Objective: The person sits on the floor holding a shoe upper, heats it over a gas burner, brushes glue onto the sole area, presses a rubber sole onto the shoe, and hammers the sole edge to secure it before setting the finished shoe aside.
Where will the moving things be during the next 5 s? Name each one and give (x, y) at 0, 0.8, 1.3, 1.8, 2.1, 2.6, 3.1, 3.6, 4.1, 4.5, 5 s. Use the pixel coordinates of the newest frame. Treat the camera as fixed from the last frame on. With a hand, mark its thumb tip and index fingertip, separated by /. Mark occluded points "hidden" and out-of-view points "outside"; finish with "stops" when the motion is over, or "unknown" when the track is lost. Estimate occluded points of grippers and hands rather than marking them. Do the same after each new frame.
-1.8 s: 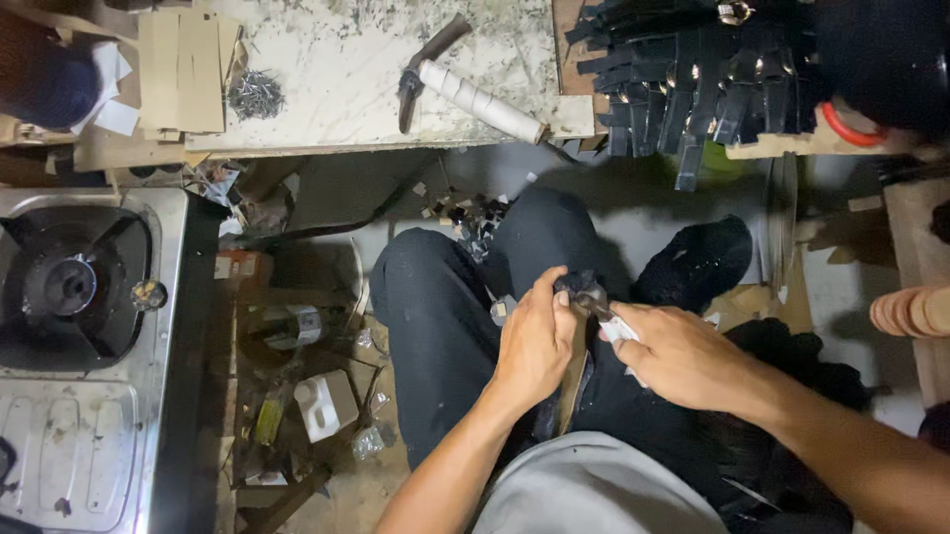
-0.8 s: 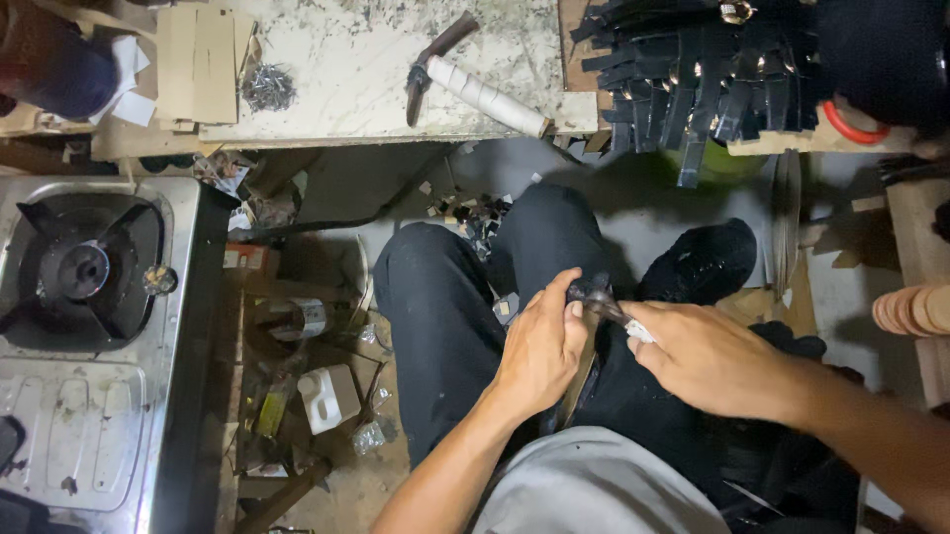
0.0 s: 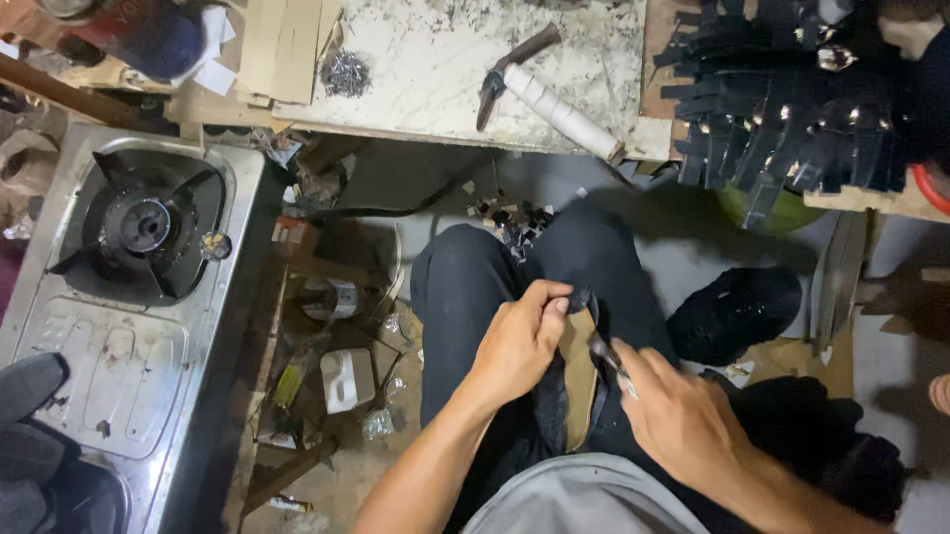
black shoe upper on a last with tan insole: (573, 374) (559, 353) (557, 360) (554, 357) (552, 351) (550, 359) (554, 352) (552, 348) (550, 359) (532, 356) (377, 273)
lasting pliers with white-wrapped handles: (620, 374) (619, 412) (619, 412) (619, 412) (619, 412) (619, 412) (619, 412) (619, 412) (619, 412) (619, 412) (617, 386)
hammer with white-wrapped handle: (546, 104) (549, 110) (703, 325) (598, 299) (698, 371) (586, 294) (657, 356) (641, 348) (600, 101) (619, 111) (619, 111)
left hand: (559, 303)/(564, 294) (544, 283)/(547, 260) (545, 292)/(549, 266) (513, 249)/(561, 256) (500, 244)/(558, 256) (500, 246)/(555, 242) (494, 242)/(561, 239) (491, 236)/(562, 240) (555, 272)/(544, 264) (527, 306)/(521, 273) (383, 278)/(346, 215)
right hand: (623, 399)/(614, 344) (550, 127)/(552, 72) (641, 340)/(655, 304) (593, 329)/(606, 306) (631, 358)/(624, 342) (577, 324)/(583, 283) (610, 366)/(605, 319) (611, 355)/(613, 319) (608, 140)/(605, 91) (591, 384)/(599, 327) (619, 412)/(613, 348)

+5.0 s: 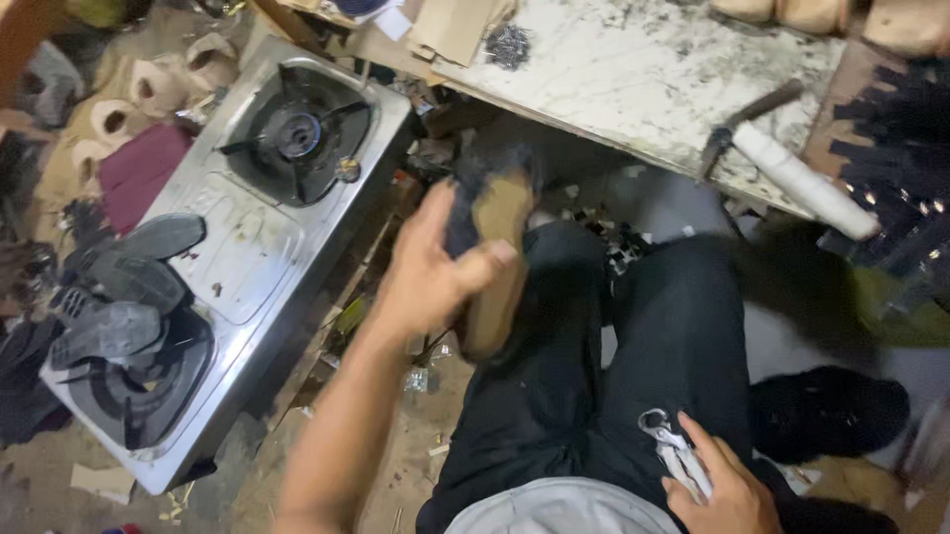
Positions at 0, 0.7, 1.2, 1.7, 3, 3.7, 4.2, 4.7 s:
black shoe upper on a last with tan insole: (493, 252) (176, 164) (600, 399) (673, 452) (614, 340) (623, 334) (641, 354) (630, 350)
lasting pliers with white-wrapped handles: (677, 452) (743, 455) (713, 443) (757, 492) (645, 348) (662, 344) (687, 393) (659, 362)
left hand: (498, 259)/(483, 190) (280, 114)/(278, 92) (610, 373)/(596, 303) (669, 463)/(674, 386) (603, 299)/(620, 269) (608, 322)/(624, 269) (632, 349)/(631, 293) (614, 338)/(618, 290)
right hand: (669, 480)/(683, 413) (694, 411)/(683, 395) (696, 475)/(681, 435) (763, 520)/(750, 505) (656, 371)/(660, 304) (678, 355)/(664, 291) (687, 418)/(665, 366) (658, 383)/(655, 319)

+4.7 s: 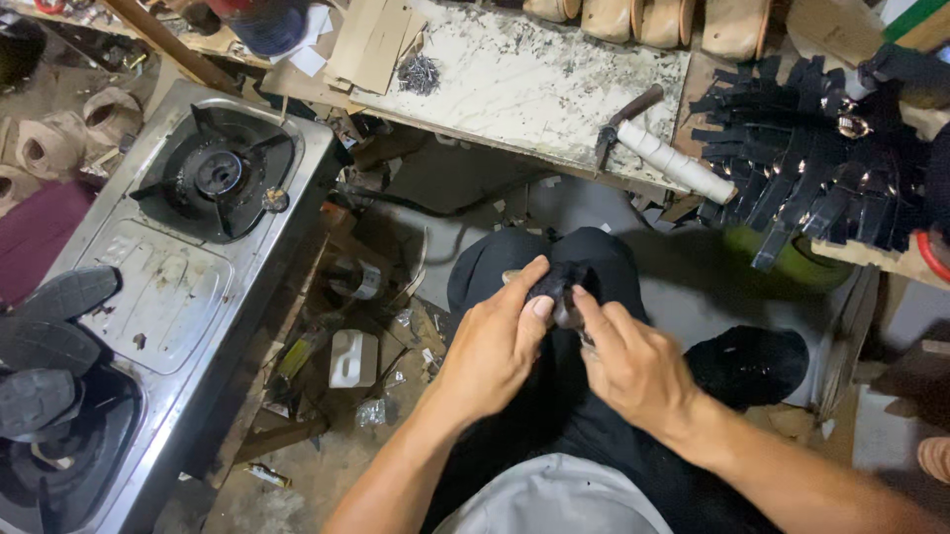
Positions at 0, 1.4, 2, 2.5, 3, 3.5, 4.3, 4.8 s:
black shoe upper on a last with tan insole: (555, 319) (552, 336) (560, 339) (549, 343) (539, 338) (530, 325) (553, 351) (548, 350)
lasting pliers with white-wrapped handles: (579, 323) (570, 374) (566, 387) (565, 410) (543, 393) (549, 374) (560, 444) (560, 444)
hammer with white-wrapped handle: (661, 154) (661, 154) (661, 154) (661, 154) (661, 154) (661, 154) (647, 157) (792, 314)
left hand: (539, 309)/(538, 270) (537, 338)/(535, 295) (540, 352)/(535, 311) (530, 363)/(528, 324) (518, 347)/(520, 322) (495, 342)/(496, 309) (559, 293)/(539, 273) (578, 276)/(578, 272)
right hand: (584, 347)/(572, 290) (576, 391)/(571, 338) (568, 407)/(566, 360) (561, 422)/(552, 417) (546, 407)/(558, 408) (537, 385)/(530, 377) (644, 188)/(655, 157) (696, 303)/(714, 291)

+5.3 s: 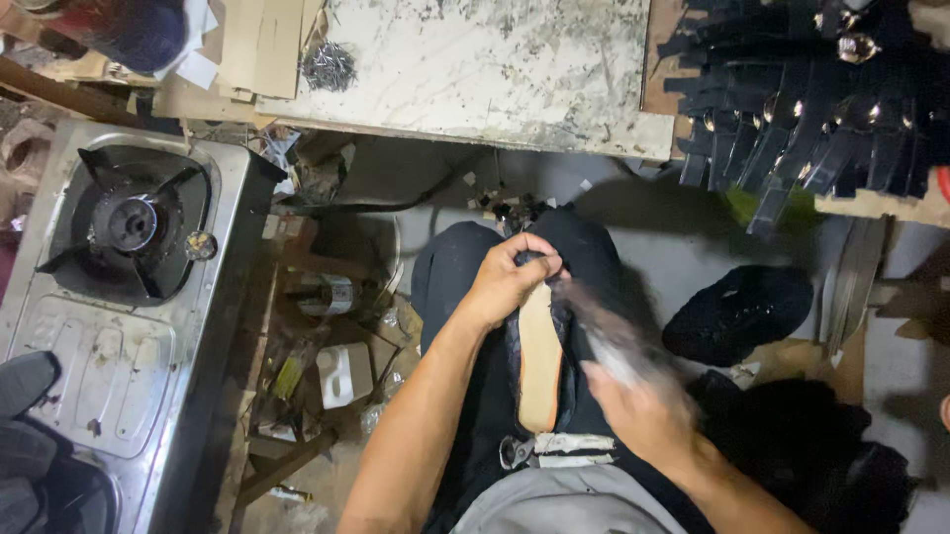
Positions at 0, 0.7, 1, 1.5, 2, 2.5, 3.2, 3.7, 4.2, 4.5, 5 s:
black shoe upper on a last with tan insole: (537, 350) (541, 347) (542, 347) (546, 351) (545, 350) (544, 349) (546, 348) (544, 345) (543, 353) (529, 354) (459, 292)
lasting pliers with white-wrapped handles: (558, 451) (558, 451) (558, 451) (558, 451) (558, 451) (558, 451) (558, 451) (558, 451) (558, 451) (558, 451) (611, 440)
hammer with white-wrapped handle: (620, 350) (690, 321) (610, 330) (634, 277) (666, 280) (622, 288) (717, 342) (624, 305) (640, 128) (633, 129) (645, 148)
left hand: (556, 262)/(554, 257) (510, 226)/(552, 254) (512, 221)/(556, 256) (512, 226)/(559, 262) (509, 224)/(562, 260) (513, 224)/(565, 247) (514, 226)/(563, 242) (514, 223)/(560, 225) (530, 263)/(541, 255) (486, 283)/(506, 268) (354, 237)/(402, 213)
right hand: (612, 369)/(616, 369) (666, 362)/(667, 354) (599, 345)/(613, 325) (630, 319)/(633, 280) (604, 327)/(604, 297) (616, 323)/(629, 292) (624, 352)/(632, 342) (634, 340)/(648, 319) (628, 164)/(645, 101) (616, 212)/(633, 163) (646, 440)/(642, 421)

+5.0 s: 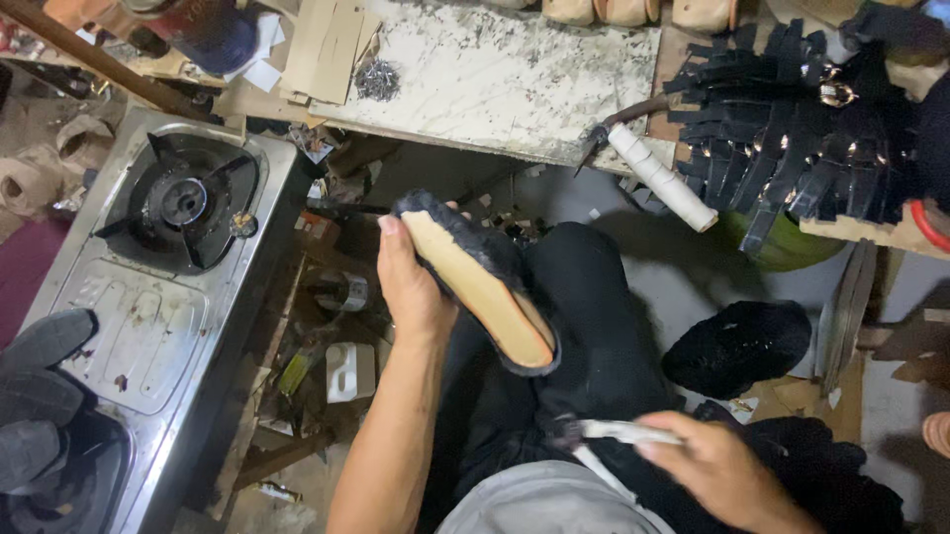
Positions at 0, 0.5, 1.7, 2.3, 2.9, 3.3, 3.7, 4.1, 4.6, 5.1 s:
black shoe upper on a last with tan insole: (475, 285) (569, 345) (547, 395) (549, 384) (547, 386) (541, 385) (544, 390) (558, 414) (558, 414) (509, 418)
lasting pliers with white-wrapped handles: (606, 445) hidden (612, 442) (612, 442) (612, 442) (606, 436) (657, 393) (617, 452) (620, 438) (640, 456)
left hand: (388, 225)/(431, 210) (450, 258)/(491, 227) (556, 386)/(551, 310) (557, 350)/(542, 278) (551, 338)/(539, 275) (541, 338)/(521, 277) (550, 349)/(526, 278) (563, 390)/(542, 303) (561, 387)/(540, 304) (513, 439)/(493, 349)
right hand: (639, 449)/(637, 432) (602, 418)/(586, 362) (548, 364)/(550, 294) (581, 333)/(572, 309) (584, 345)/(581, 321) (617, 466)/(616, 406) (647, 435)/(656, 424) (624, 490)/(597, 464) (604, 446)/(603, 442) (653, 481)/(626, 442)

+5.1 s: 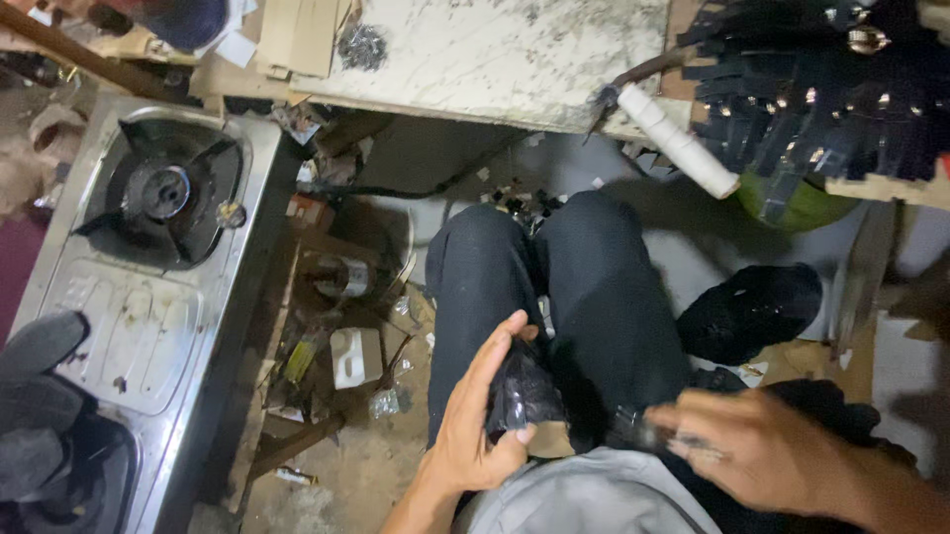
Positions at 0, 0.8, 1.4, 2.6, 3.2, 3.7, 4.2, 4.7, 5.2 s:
black shoe upper on a last with tan insole: (527, 403) (520, 358) (563, 371) (559, 380) (562, 387) (574, 482) (588, 500) (561, 430) (550, 368)
lasting pliers with white-wrapped handles: (668, 438) (560, 138) (611, 330) (601, 362) (604, 376) (640, 448) hidden hidden hidden
left hand: (531, 424)/(506, 332) (510, 323)/(474, 264) (572, 343)/(528, 268) (546, 352)/(546, 295) (538, 367)/(541, 300) (579, 532)/(513, 424) outside/(559, 437) (539, 454)/(523, 424) (524, 383)/(518, 362)
right hand: (675, 456)/(645, 417) (575, 158)/(583, 158) (625, 352)/(622, 350) (607, 378)/(607, 366) (623, 406)/(611, 371) (666, 492)/(637, 447) (604, 510)/(605, 416) (547, 457)/(573, 350) (541, 401)/(562, 300)

